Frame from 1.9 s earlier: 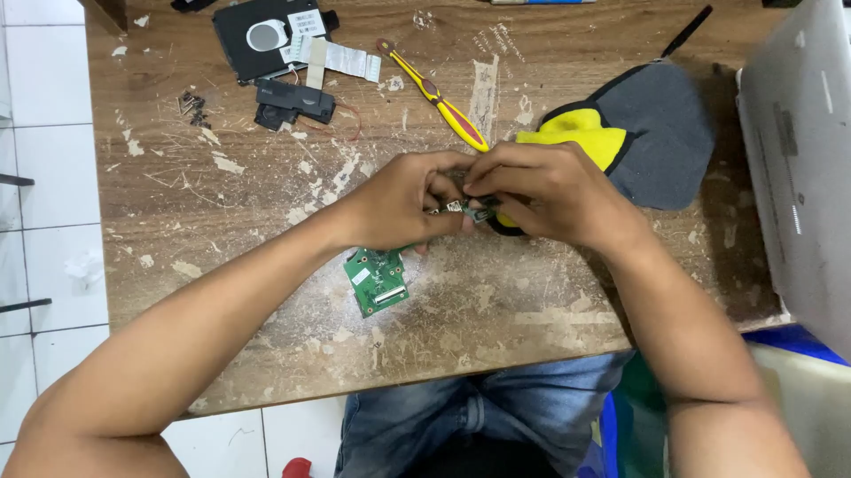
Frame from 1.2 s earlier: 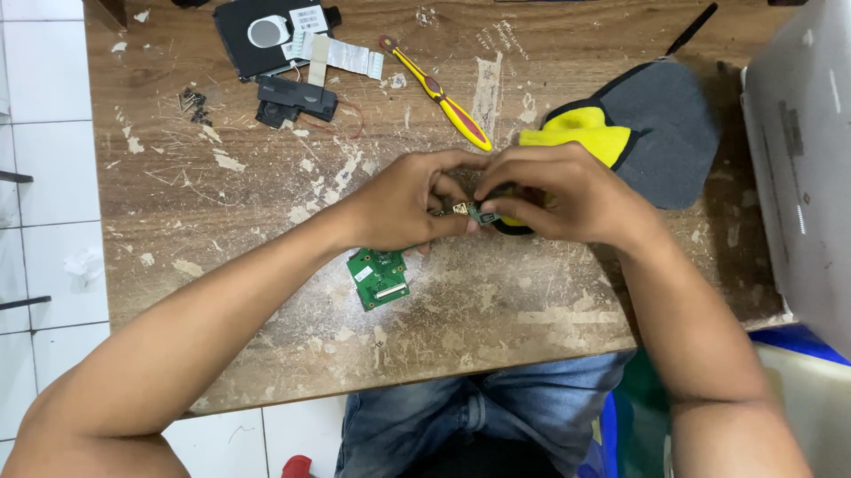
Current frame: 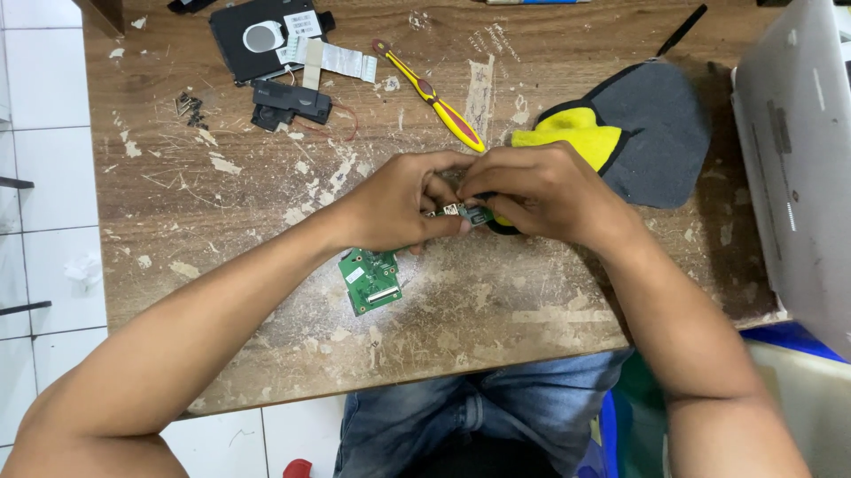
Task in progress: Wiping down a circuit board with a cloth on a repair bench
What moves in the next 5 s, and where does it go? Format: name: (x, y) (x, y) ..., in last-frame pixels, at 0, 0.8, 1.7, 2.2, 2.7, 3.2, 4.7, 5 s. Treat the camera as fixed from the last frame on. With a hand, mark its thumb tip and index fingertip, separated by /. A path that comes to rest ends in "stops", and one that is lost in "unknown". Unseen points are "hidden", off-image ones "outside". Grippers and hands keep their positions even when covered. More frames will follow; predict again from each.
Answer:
green circuit board: (376, 263) (375, 262) (375, 262) (374, 262) (379, 261) (380, 263) (379, 246) (378, 246)
left hand: (469, 226)/(482, 167) (468, 228)/(486, 165) (465, 224)/(485, 155) (466, 229)/(487, 149) (469, 224)/(486, 146) (469, 224)/(483, 152) (452, 185)/(473, 167) (452, 187)/(473, 173)
right hand: (477, 194)/(462, 196) (475, 202)/(464, 203) (460, 199)/(456, 197) (466, 205)/(460, 205) (471, 194)/(469, 193) (479, 187)/(476, 184) (469, 176)/(467, 180) (461, 187)/(458, 188)

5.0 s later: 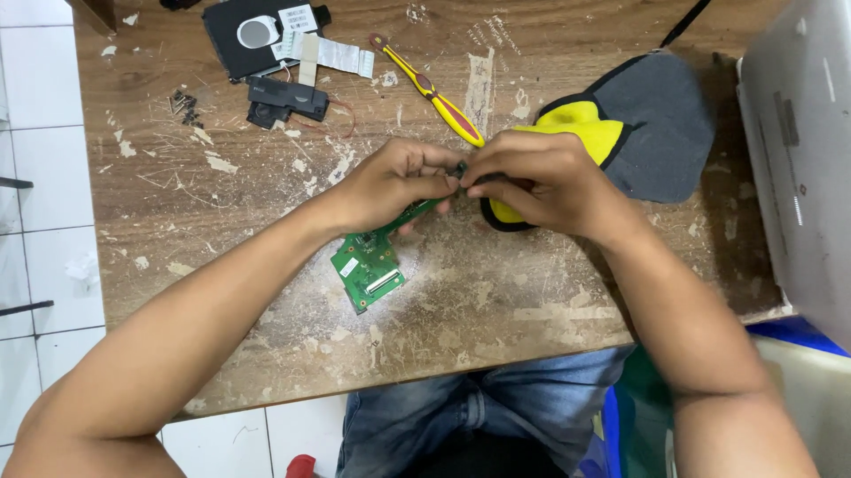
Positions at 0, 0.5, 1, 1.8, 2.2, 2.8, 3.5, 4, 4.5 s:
left hand: (451, 184)/(472, 169) (458, 196)/(482, 177) (448, 203)/(478, 176) stops
right hand: (460, 184)/(457, 185) (461, 179)/(457, 181) (471, 193)/(459, 190) (471, 201)/(457, 201) (474, 203)/(459, 200) (471, 203)/(462, 196) (468, 194)/(462, 190) (472, 199)/(459, 198) (474, 204)/(463, 200)

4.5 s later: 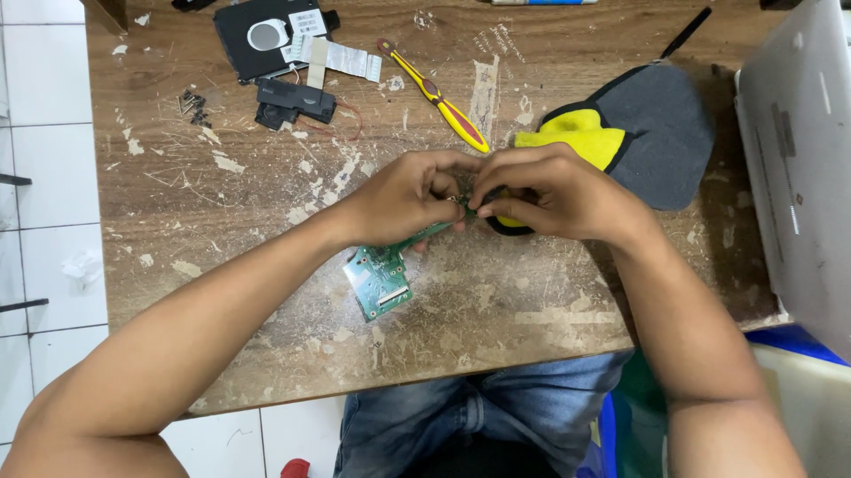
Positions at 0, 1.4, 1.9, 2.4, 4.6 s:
green circuit board: (383, 256) (385, 256) (393, 260) (410, 249) (432, 251)
left hand: (457, 209)/(485, 167) (459, 208)/(485, 159) (464, 209)/(488, 158) (470, 200)/(483, 162) outside
right hand: (479, 207)/(468, 203) (475, 186)/(470, 187) (471, 181)/(465, 182) (471, 166)/(467, 165) (464, 179)/(461, 171)

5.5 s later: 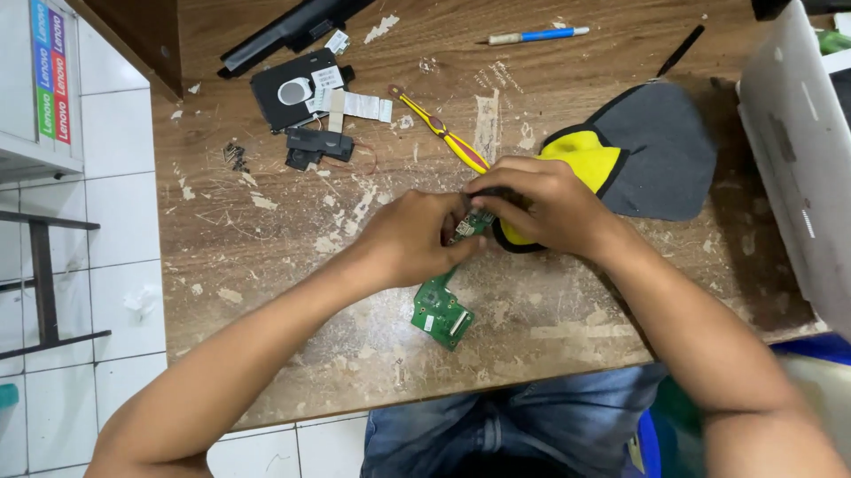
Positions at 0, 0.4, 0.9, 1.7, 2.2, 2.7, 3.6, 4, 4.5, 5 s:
green circuit board: (437, 285) (431, 275) (431, 274) (429, 275) (422, 277) (419, 278) stops
left hand: (480, 247)/(459, 231) (474, 226)/(463, 218) (472, 226)/(464, 213) (471, 227)/(475, 200) (472, 233)/(476, 210) (473, 238)/(470, 229) (473, 245)/(475, 234) (471, 247)/(469, 238) (474, 241)/(465, 240) (475, 246)/(464, 248)
right hand: (474, 200)/(465, 193) (472, 197)/(469, 188) (482, 182)/(479, 178) (481, 187)/(475, 185) (474, 197)/(474, 197) (472, 204)/(470, 203) (472, 220)/(468, 220) (476, 213)/(466, 215) (483, 205)/(466, 214) (471, 216)/(467, 220)

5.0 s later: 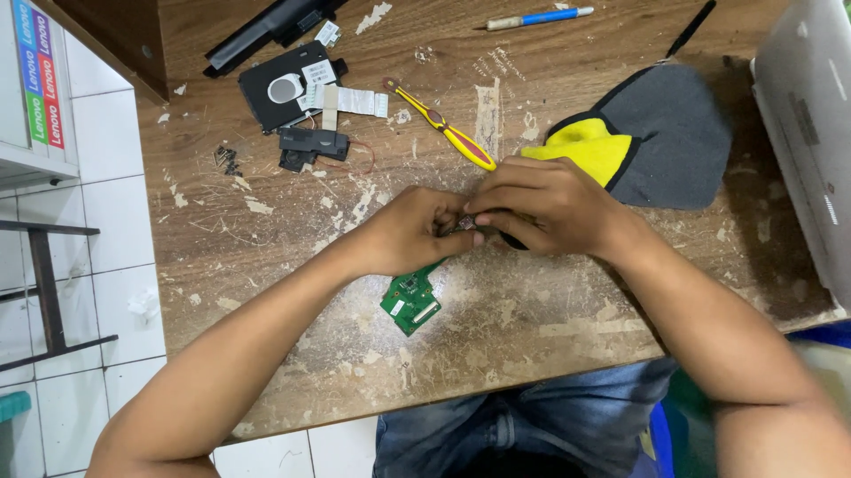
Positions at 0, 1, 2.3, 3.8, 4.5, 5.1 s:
right hand: (472, 212)/(468, 215) (470, 216)/(463, 219) (482, 230)/(473, 233) (482, 223)/(469, 231) stops

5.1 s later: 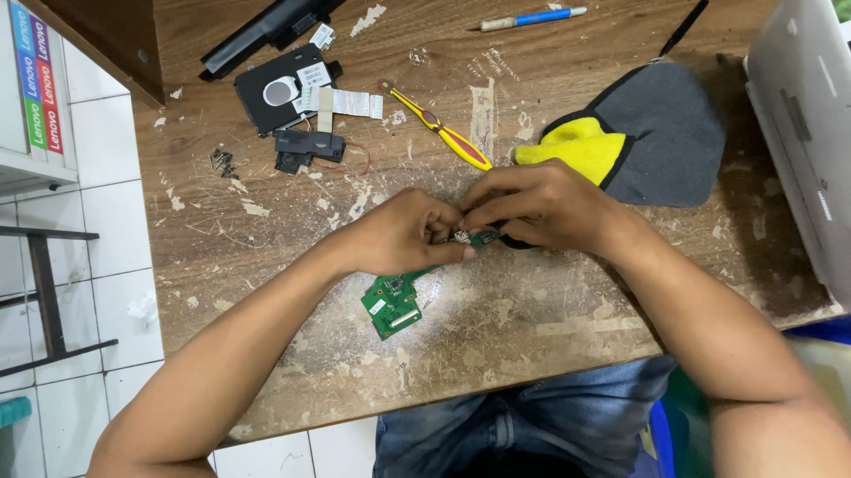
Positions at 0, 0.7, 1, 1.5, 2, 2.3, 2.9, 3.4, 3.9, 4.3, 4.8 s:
left hand: (464, 253)/(455, 254) (469, 252)/(457, 256) (469, 252)/(456, 257) (466, 250)/(450, 256) (473, 247)/(465, 247) (470, 248)/(472, 243) (471, 252)/(468, 252) (467, 254)/(454, 259) stops
right hand: (481, 222)/(463, 230) (475, 217)/(464, 218) (469, 227)/(465, 227) (472, 222)/(463, 225) (470, 209)/(466, 211) (470, 201)/(467, 204) (473, 226)/(464, 228) (475, 227)/(463, 230) (471, 223)/(464, 226) (477, 237)/(469, 240) (476, 231)/(467, 234)

